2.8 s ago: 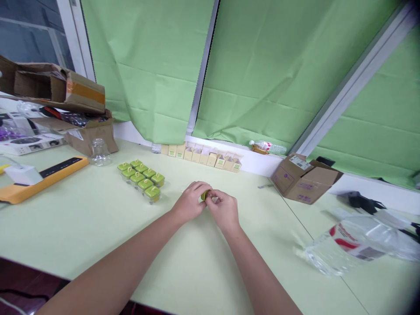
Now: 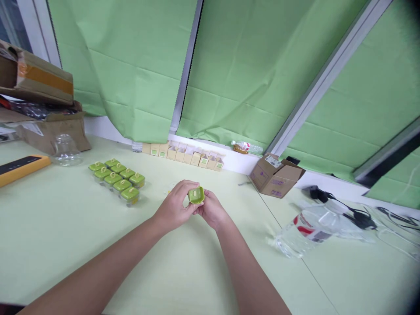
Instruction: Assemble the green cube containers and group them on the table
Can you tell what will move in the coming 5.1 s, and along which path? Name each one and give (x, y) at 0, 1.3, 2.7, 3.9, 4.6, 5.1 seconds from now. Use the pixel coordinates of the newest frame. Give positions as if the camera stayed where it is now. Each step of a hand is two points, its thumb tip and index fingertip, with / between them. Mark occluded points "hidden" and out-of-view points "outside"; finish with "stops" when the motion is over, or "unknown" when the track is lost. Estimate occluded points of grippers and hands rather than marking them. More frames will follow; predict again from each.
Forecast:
green square container lid: (196, 195) (181, 192) (178, 198) (200, 186) (189, 193) (186, 197)
clear cube container base: (169, 190) (169, 190) (169, 190) (169, 190) (182, 200) (180, 201)
small white ball insert: hidden (189, 190) (180, 198) (193, 186) hidden hidden
left hand: (198, 201)/(201, 187) (185, 194)/(189, 184) (179, 202)/(185, 197) (175, 178)/(178, 169) (189, 207)/(190, 195) (189, 205)/(192, 189)
right hand: (191, 195)/(194, 198) (187, 193)/(191, 185) (179, 202)/(177, 192) (202, 184)/(198, 187) (196, 189)/(193, 191) (191, 192)/(189, 193)

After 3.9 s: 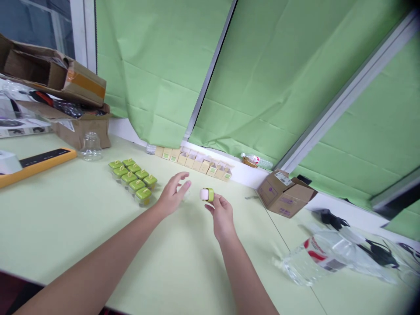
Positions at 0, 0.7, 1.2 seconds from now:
green square container lid: (210, 195) (199, 201) (195, 204)
clear cube container base: (186, 195) (193, 207) (191, 207)
left hand: (188, 184)/(191, 176) (197, 215)/(199, 202) (197, 212)/(201, 197)
right hand: (213, 193)/(208, 196) (207, 197)/(203, 199) (202, 200)/(199, 201)

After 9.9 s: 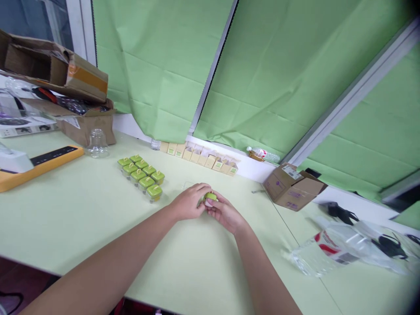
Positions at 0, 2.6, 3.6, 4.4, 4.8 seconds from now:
green square container lid: (210, 197) (203, 202) (206, 200) (206, 196) (204, 201)
small white ball insert: (208, 203) (199, 301) hidden hidden (214, 203)
left hand: (203, 202)/(215, 191) (206, 211)/(209, 199) (207, 206)/(215, 197) (207, 203)/(215, 193) (207, 209)/(209, 200)
right hand: (208, 200)/(207, 192) outside (211, 197)/(208, 199) (212, 195)/(210, 198) (225, 191)/(224, 194)

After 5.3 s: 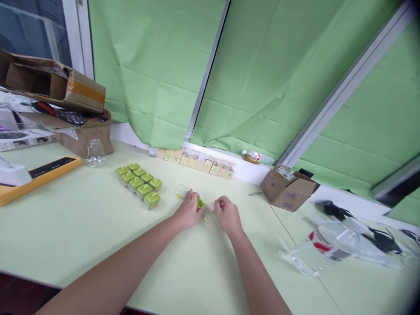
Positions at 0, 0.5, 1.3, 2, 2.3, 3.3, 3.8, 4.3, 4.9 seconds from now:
small white ball insert: (211, 207) hidden hidden (218, 198) (206, 202) (206, 207) stops
small gold ring pin: (207, 220) (207, 220) (207, 220) (207, 220) hidden hidden (207, 215) (207, 214) (215, 203)
left hand: (203, 209)/(202, 202) (198, 205)/(200, 195) (200, 207)/(200, 196) (197, 207)/(200, 195) (196, 205)/(199, 193) (195, 209)/(201, 193) (190, 196)/(196, 185) (192, 201)/(199, 190) (197, 203)/(199, 188)
right hand: (218, 202)/(216, 206) (212, 209)/(210, 213) (221, 202)/(219, 197) (217, 200)/(217, 195) (207, 206)/(206, 201) (211, 209)/(210, 200) (213, 212)/(211, 212) (212, 211)/(214, 214) (216, 199)/(217, 200)

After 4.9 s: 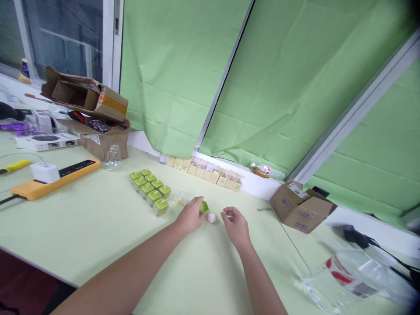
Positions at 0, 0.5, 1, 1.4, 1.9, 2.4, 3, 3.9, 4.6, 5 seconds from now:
green square container lid: (204, 207) (212, 211) (212, 214) (212, 213) (212, 212) (218, 211) (220, 210) (219, 204) (214, 207) (217, 206)
left hand: (203, 213)/(205, 198) (209, 215)/(220, 205) (210, 217)/(222, 206) (209, 218)/(223, 208) (211, 216)/(221, 204) (212, 216)/(224, 206) (216, 220)/(224, 212) (220, 211)/(221, 205) (216, 216)/(218, 200) (216, 213)/(221, 208)
right hand: (223, 211)/(223, 212) (217, 212)/(214, 212) (217, 210)/(213, 213) (218, 212)/(214, 219) (217, 208)/(215, 207) (218, 209)/(222, 209) (217, 209)/(219, 212) (219, 207)/(216, 207) stops

